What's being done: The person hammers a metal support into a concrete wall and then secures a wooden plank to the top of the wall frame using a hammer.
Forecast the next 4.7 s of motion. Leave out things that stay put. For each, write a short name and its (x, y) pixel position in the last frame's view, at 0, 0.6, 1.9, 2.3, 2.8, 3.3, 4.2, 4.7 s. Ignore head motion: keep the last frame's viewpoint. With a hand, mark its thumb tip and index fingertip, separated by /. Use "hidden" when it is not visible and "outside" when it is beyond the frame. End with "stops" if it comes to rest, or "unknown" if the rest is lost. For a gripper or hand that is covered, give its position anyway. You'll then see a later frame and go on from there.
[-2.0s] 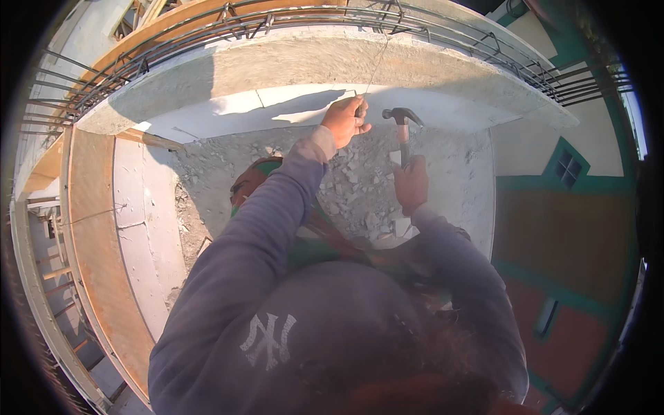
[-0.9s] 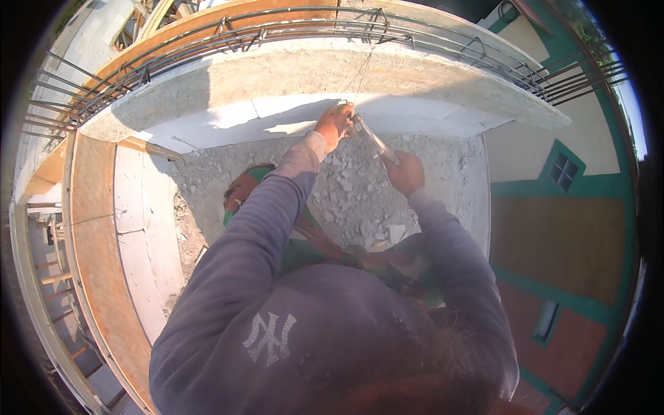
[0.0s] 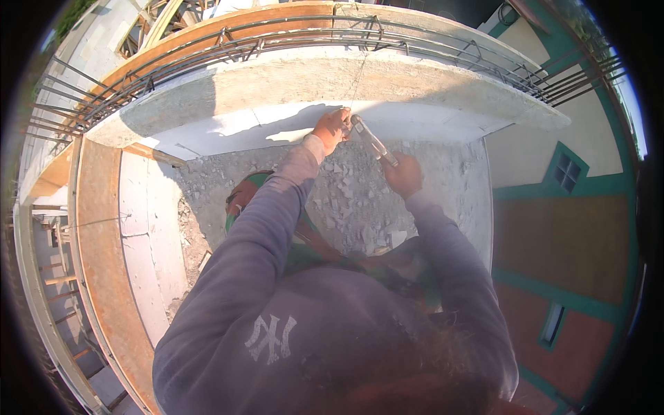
claw hammer: (372, 140) (379, 155) (382, 131) (377, 134) (379, 134) (368, 149) (358, 146) (360, 154)
left hand: (348, 111)/(352, 117) (348, 123)/(348, 115) (339, 109)/(342, 112) (335, 110)/(341, 113) (356, 118)/(350, 115) (359, 101)/(364, 72) (353, 85)/(362, 45) (353, 85)/(360, 45)
right hand: (383, 162)/(391, 166) (378, 158)/(385, 161) (389, 153)/(397, 162) (386, 156)/(396, 164) (387, 157)/(396, 165) (382, 161)/(390, 162) (377, 158)/(381, 156) (377, 157)/(380, 155)

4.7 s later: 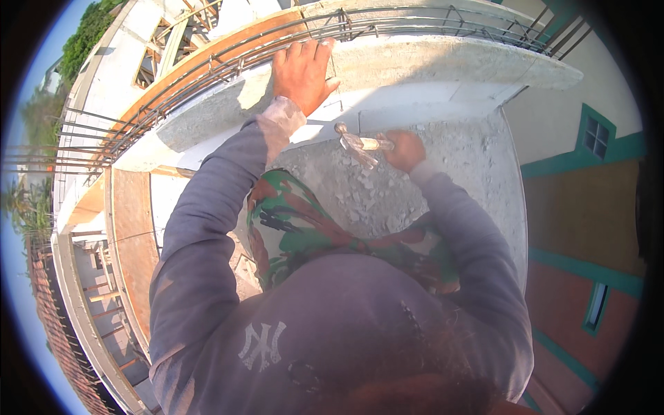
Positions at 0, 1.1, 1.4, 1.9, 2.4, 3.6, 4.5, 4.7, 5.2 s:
claw hammer: (367, 144) (366, 127) (367, 126) (366, 130) (378, 131) (494, 251) (474, 242) (451, 214) (459, 206)
left hand: (336, 80)/(330, 40) (337, 81)/(331, 41) (338, 80)/(332, 41) (339, 81)/(332, 41) (344, 72)/(322, 35) (275, 101)/(267, 84) (230, 62)/(228, 63) stops
right hand: (384, 145)/(388, 142) (384, 141)/(391, 140) (387, 141)/(393, 140) (385, 143)/(391, 140) (393, 145)/(404, 145) (488, 275)/(493, 285) (457, 286)/(462, 297) (448, 266)/(442, 270) (443, 250)/(457, 270)

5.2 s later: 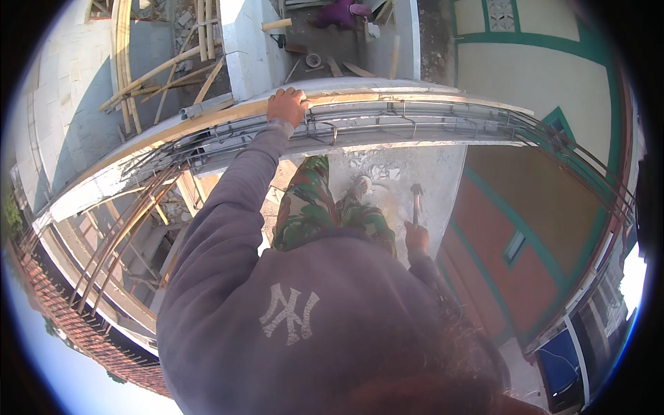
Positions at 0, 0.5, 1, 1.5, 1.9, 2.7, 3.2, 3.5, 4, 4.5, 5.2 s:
claw hammer: (416, 205) (433, 203) (421, 187) (407, 167) (369, 185) (302, 218) (310, 226) (348, 232) (398, 271) (390, 246) (372, 231)
left hand: (309, 105)/(302, 96) (323, 119)/(307, 110) (329, 273)/(328, 276) (392, 263)/(390, 258) (409, 265)/(402, 264) (420, 258)/(420, 256) (397, 295)/(400, 292) (379, 314)/(379, 313) (365, 320)/(362, 320) (346, 300)/(338, 301) (334, 284)/(326, 287)
right hand: (406, 224)/(409, 228) (424, 222)/(428, 224) (459, 191)/(458, 188) (424, 174)/(427, 172) (376, 169)/(370, 164) (309, 208)/(309, 208) (319, 220)/(322, 222) (365, 234)/(369, 234) (407, 277)/(411, 278) (398, 254)/(403, 252) (377, 233)/(382, 230)

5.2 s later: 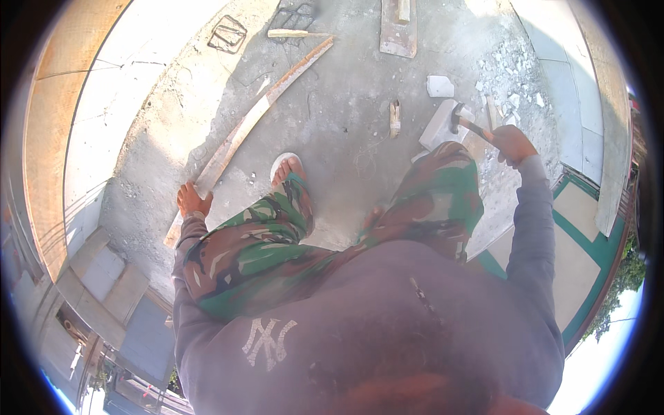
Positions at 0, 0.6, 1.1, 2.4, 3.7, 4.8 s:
claw hammer: (473, 128) (475, 136) (472, 171) (470, 113) (419, 71) hidden
long narrow wooden plank: (245, 124) (335, 56) (391, 99) (399, 71) (373, 48) (365, 47)
left hand: (208, 194)/(191, 181) (309, 88)/(283, 68) (373, 121)/(364, 83) (369, 86)/(368, 48) (348, 66)/(333, 41) (338, 65)/(328, 48)
right hand: (491, 136)/(493, 144) (489, 154)/(491, 166) (463, 201)/(464, 204) (446, 145)/(439, 155) (412, 119)/(412, 132) (620, 138)/(587, 144)

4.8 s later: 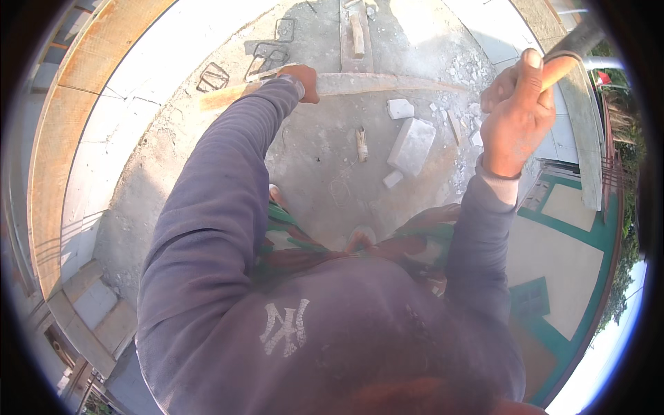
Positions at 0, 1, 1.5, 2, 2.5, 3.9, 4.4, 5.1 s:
claw hammer: (576, 47) (391, 98) (406, 90) (421, 83) (384, 129) (378, 138) (381, 153) (512, 180)
long narrow wooden plank: (337, 83) (355, 87) (332, 76) (338, 76) (343, 70) (383, 113) (409, 134) (398, 132)
left hand: (312, 98)/(304, 85) (336, 101)/(327, 87) (313, 92)/(304, 78) (316, 92)/(307, 68) (318, 85)/(302, 78) (345, 130)/(349, 101) (368, 128)/(378, 111) (372, 133)/(373, 115)
right hand: (533, 57)/(511, 84) (395, 125)/(402, 134) unknown

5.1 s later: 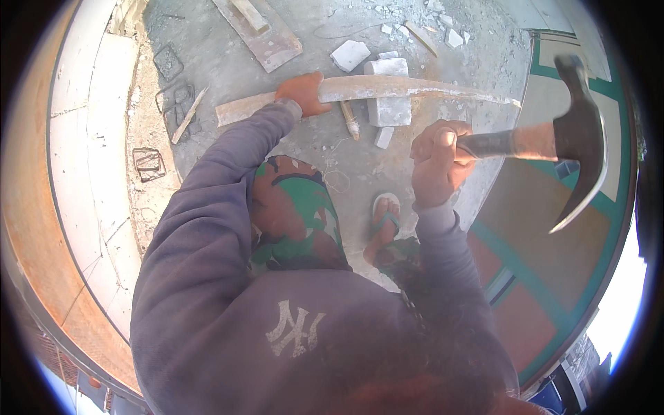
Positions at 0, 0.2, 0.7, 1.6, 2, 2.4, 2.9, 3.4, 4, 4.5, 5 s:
claw hammer: (529, 142) (385, 108) (384, 107) (358, 174) hidden hidden hidden hidden hidden hidden hidden
long narrow wooden plank: (355, 87) (356, 90) (360, 89) (410, 109) hidden hidden hidden hidden hidden hidden hidden
left hand: (327, 107)/(317, 84) (333, 108)/(320, 80) (334, 107)/(322, 77) (334, 149)/(314, 113) (512, 385)/(537, 317) unknown
right hand: (428, 129)/(423, 136) (379, 141)/(382, 151) (372, 145)/(374, 158) (411, 132)/(378, 137) unknown

